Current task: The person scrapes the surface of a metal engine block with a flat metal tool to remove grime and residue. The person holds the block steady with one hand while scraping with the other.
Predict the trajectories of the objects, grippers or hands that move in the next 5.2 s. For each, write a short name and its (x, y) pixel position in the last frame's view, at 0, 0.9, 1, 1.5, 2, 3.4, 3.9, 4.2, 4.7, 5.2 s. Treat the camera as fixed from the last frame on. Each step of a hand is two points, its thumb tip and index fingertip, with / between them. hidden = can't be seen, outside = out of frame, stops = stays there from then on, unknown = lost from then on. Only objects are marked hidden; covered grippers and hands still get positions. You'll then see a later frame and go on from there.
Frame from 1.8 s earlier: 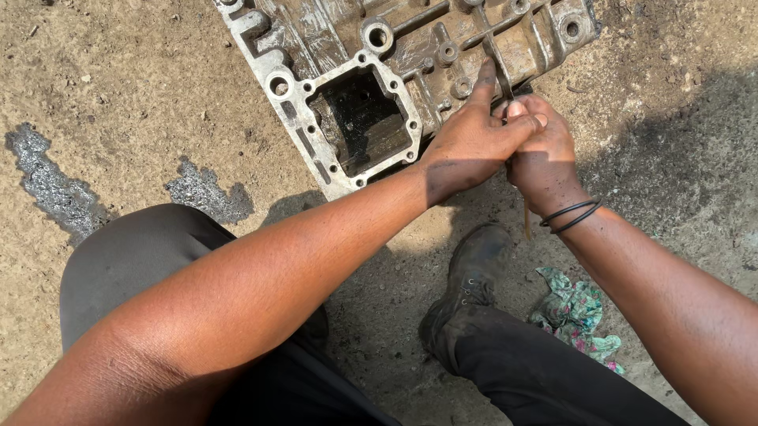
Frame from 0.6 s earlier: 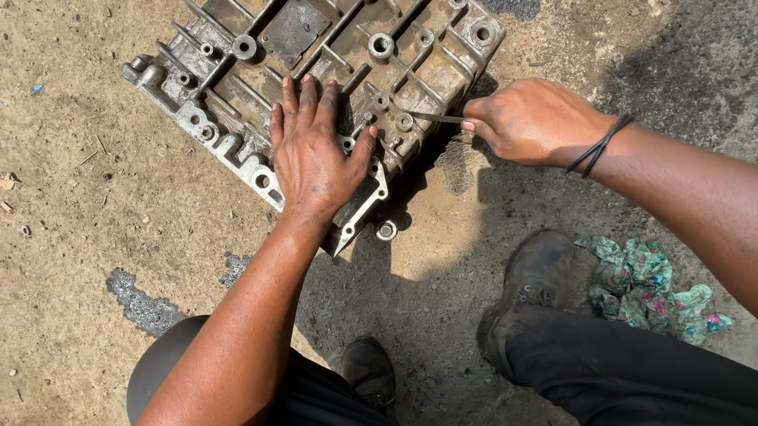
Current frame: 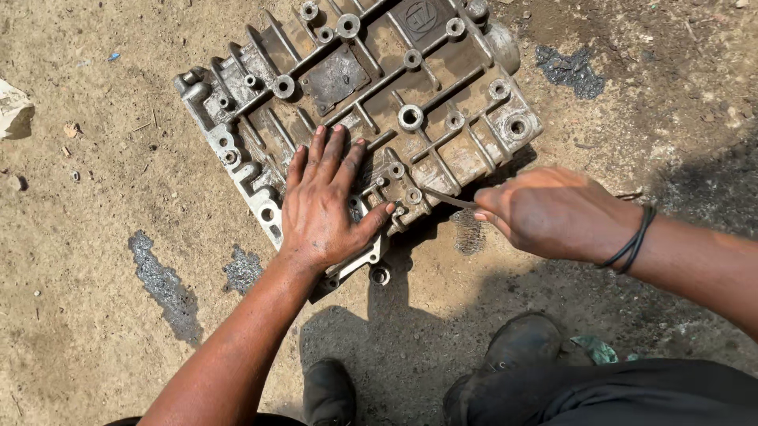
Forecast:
orange hacksaw blade: (471, 205) (469, 192) (477, 197) (472, 187) (460, 177) (477, 150) (478, 159) (481, 165) (480, 158) (498, 164)
left hand: (390, 207)/(357, 140) (376, 190)/(353, 144) (363, 189)/(351, 141) (356, 197)/(349, 146) (359, 196)/(348, 148) (354, 202)/(338, 145) (354, 199)/(335, 144) stops
right hand: (479, 218)/(483, 210) (473, 194)/(471, 191) (479, 207)/(479, 198) (476, 195)/(471, 188) (483, 172)/(464, 167) (447, 169)/(436, 165) (433, 181)/(438, 168) (440, 183)/(447, 171) (442, 175)/(441, 163) (452, 178)/(463, 165)

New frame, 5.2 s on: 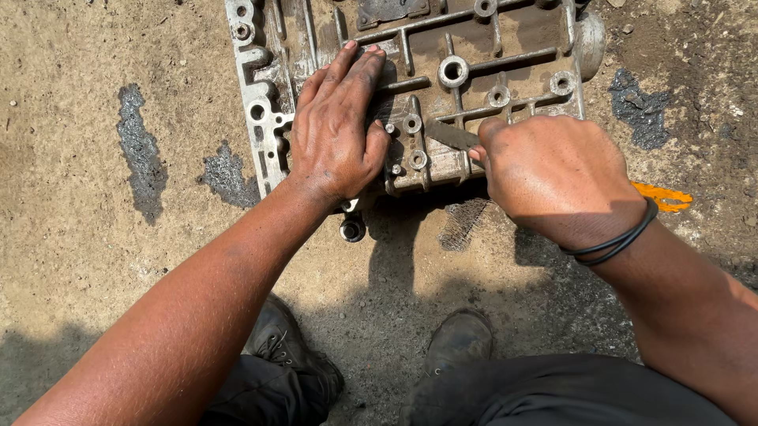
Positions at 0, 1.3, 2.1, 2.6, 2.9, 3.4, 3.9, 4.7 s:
orange hacksaw blade: (539, 163) hidden (434, 63) outside (455, 10) outside outside (480, 7)
left hand: (365, 132)/(371, 56) (373, 123)/(370, 49) (442, 98)/(435, 82) (423, 101)/(425, 73) (356, 71)/(335, 25) (375, 72)/(357, 16) (372, 67)/(355, 14) (371, 65)/(355, 15)
right hand: (480, 156)/(499, 147) (439, 69)/(459, 68) (448, 13)/(464, 4) (446, 92)/(464, 79) (435, 81)/(438, 68) (450, 88)/(455, 80) (436, 99)/(443, 92) (440, 107)/(448, 102)

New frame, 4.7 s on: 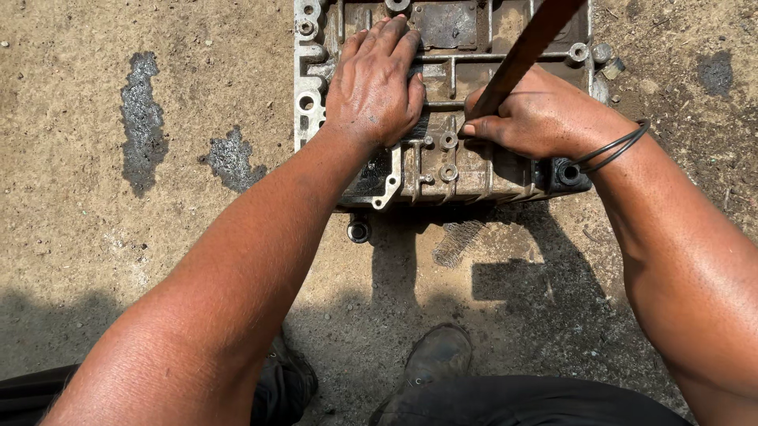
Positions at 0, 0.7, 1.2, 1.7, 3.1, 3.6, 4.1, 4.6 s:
orange hacksaw blade: (525, 53) (527, 48) (522, 52) (543, 53) (550, 35) (541, 45) (566, 49) (588, 26)
right hand: (469, 128)/(475, 125) (478, 112)/(483, 104) (468, 120)/(477, 115) (466, 117)/(476, 113) (474, 112)/(489, 107) (483, 118)/(490, 112) (485, 107)/(491, 103) (488, 119)/(495, 107)

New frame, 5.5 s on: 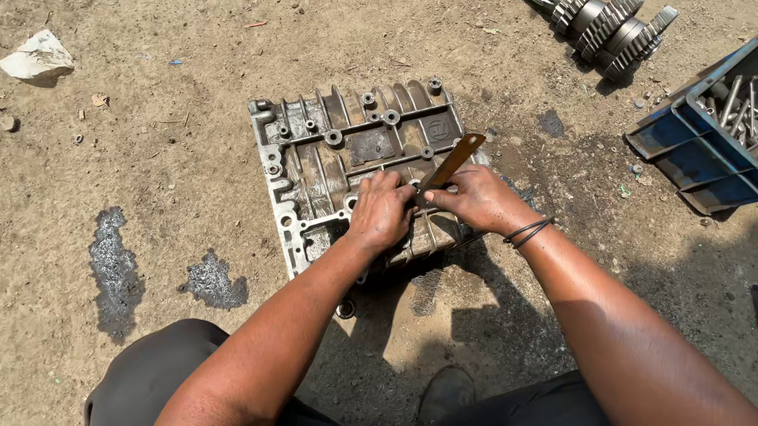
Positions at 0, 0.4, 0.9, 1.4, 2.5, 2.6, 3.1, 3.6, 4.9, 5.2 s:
orange hacksaw blade: (450, 164) (452, 159) (439, 158) (434, 163) (436, 163) (441, 161) (444, 162) (443, 163) (438, 147) (436, 134)
left hand: (406, 212)/(411, 196) (408, 203)/(415, 197) (398, 202)/(402, 196) (398, 213)/(405, 200) (395, 192)/(398, 184) (399, 192)/(400, 191) (397, 205)/(403, 200) (398, 208)/(404, 198) (411, 206)/(411, 199) (419, 190)/(418, 178)
right hand: (428, 198)/(429, 186) (421, 186)/(430, 184) (412, 188)/(430, 194) (408, 186)/(431, 193) (410, 184)/(423, 186) (412, 184)/(426, 184) (417, 183)/(429, 191) (417, 186)/(429, 190) (417, 178)/(434, 186) (421, 169)/(429, 171)

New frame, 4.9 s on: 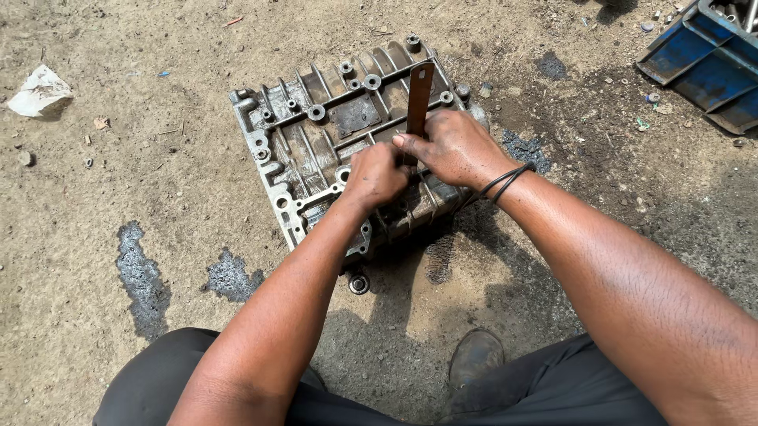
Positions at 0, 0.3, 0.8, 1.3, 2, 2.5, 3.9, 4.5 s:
orange hacksaw blade: (418, 106) (413, 93) (448, 90) (444, 105) (451, 102) (446, 110) (461, 102) (460, 94)
left hand: (402, 175)/(402, 167) (407, 156)/(404, 144) (419, 168)/(408, 161) (407, 167)/(407, 156) (420, 170)/(410, 161) (363, 205)/(361, 174) (363, 202)/(360, 166) (363, 204)/(358, 168)
right hand: (400, 144)/(421, 149) (403, 133)/(413, 135) (416, 133)/(448, 150) (413, 138)/(426, 144) (417, 147)/(432, 155) (412, 160)/(428, 164) (420, 164)/(428, 161) (421, 159)/(429, 158)

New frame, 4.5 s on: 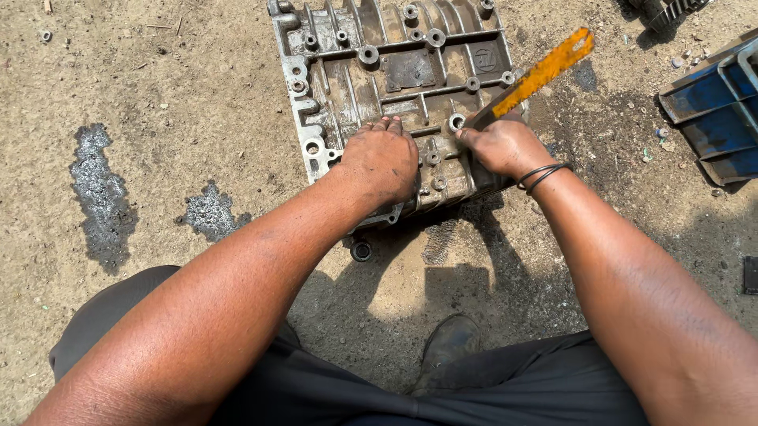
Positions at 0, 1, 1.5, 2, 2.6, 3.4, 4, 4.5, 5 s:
orange hacksaw blade: (527, 83) (507, 102) (512, 101) (496, 102) (511, 102) (508, 120) (534, 91) (522, 108) (525, 95)
right hand: (465, 138)/(469, 140) (449, 146)/(455, 146) (451, 148)/(452, 147) (448, 140)/(459, 149) (451, 145)/(462, 154) (455, 143)/(461, 151) (464, 136)/(471, 140) stops

